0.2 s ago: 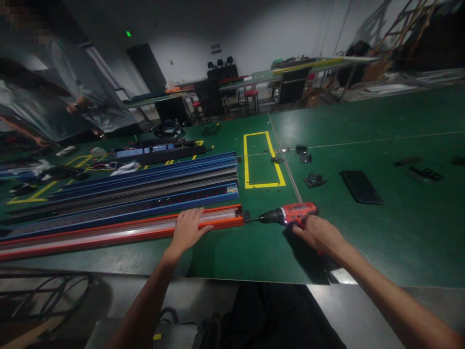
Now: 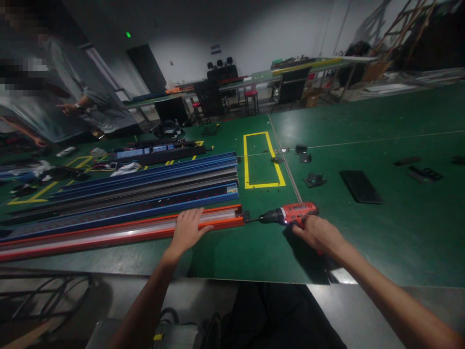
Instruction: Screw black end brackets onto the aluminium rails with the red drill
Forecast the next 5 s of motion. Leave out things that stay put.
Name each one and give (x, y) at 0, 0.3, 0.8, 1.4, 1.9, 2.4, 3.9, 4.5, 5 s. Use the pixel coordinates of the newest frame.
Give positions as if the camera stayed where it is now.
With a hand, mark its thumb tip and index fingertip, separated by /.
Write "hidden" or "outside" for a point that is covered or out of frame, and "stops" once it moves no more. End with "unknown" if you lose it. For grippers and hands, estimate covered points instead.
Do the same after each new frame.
red cordless drill: (299, 215) (298, 215) (298, 215) (303, 217) (321, 226) (337, 239) (351, 267) stops
orange aluminium rail with black end bracket: (125, 233) (125, 233) (125, 233) (125, 233) (136, 240) (148, 238) stops
small black screw: hidden hidden hidden hidden hidden hidden (259, 254) (275, 247) (275, 247)
left hand: (213, 225)/(204, 210) (213, 225)/(204, 210) (213, 224)/(205, 210) (212, 225)/(204, 210) (208, 238)/(202, 220) (244, 204)/(247, 202) (264, 252)/(261, 253) (278, 238)/(270, 240) (278, 239)/(267, 241)
right hand: (294, 224)/(304, 230) (293, 225)/(304, 230) (292, 225)/(303, 231) (296, 225)/(308, 233) (314, 234)/(326, 245) (326, 247)/(337, 261) (352, 292)/(356, 293) stops

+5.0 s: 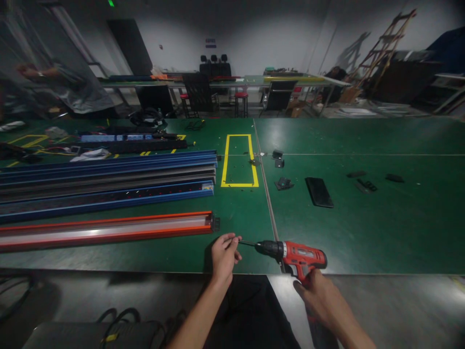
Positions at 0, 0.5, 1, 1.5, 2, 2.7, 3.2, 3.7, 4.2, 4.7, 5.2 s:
red cordless drill: (302, 260) (302, 260) (303, 260) (303, 260) (304, 260) (304, 259) (304, 260) (286, 233) (273, 220) (271, 219) (270, 218)
orange aluminium rail with black end bracket: (108, 231) (108, 231) (108, 231) (108, 231) (108, 231) (108, 231) (108, 231) (108, 231) (126, 229) stops
small black screw: (240, 241) (240, 241) (239, 241) (239, 241) (240, 242) (243, 243) (235, 240) (220, 226) hidden hidden hidden
left hand: (242, 234)/(234, 236) (242, 234)/(234, 237) (242, 235)/(233, 236) (242, 235)/(233, 237) (243, 236)/(239, 238) (245, 238)/(238, 237) (237, 253)/(223, 242) (205, 234)/(207, 229) (209, 226)/(206, 216) stops
right hand: (299, 281)/(302, 280) (299, 281)/(302, 281) (301, 282)/(302, 281) (300, 281)/(302, 281) (296, 276)/(302, 280) (301, 280)/(305, 284) (297, 282)/(303, 282) (282, 251)/(286, 251) (272, 234)/(275, 234) (269, 233)/(273, 233) (268, 233)/(272, 233)

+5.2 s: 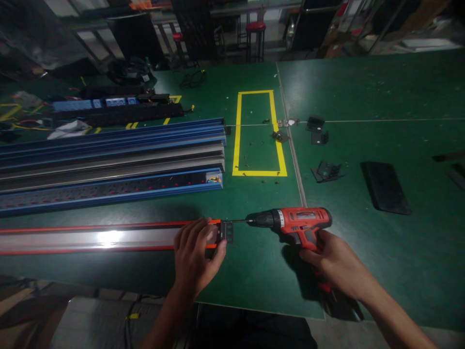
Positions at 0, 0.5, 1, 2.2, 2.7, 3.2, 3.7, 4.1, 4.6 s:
red cordless drill: (304, 227) (305, 225) (306, 224) (302, 223) (302, 223) (303, 221) (312, 199) (305, 218) (314, 205)
orange aluminium rail with black end bracket: (115, 237) (110, 238) (111, 238) (81, 241) (58, 244) stops
left hand: (219, 238)/(216, 229) (220, 237)/(215, 228) (220, 237)/(216, 228) (214, 250)/(207, 211) (218, 246)/(204, 219) (218, 245)/(207, 219) (219, 242)/(210, 217) stops
right hand: (302, 250)/(307, 249) (304, 249)/(310, 249) (304, 249)/(310, 249) (290, 237)/(300, 245) (292, 234)/(301, 246) (291, 233)/(303, 243) (298, 221)/(321, 214) (295, 230)/(306, 236) (296, 224)/(321, 222)

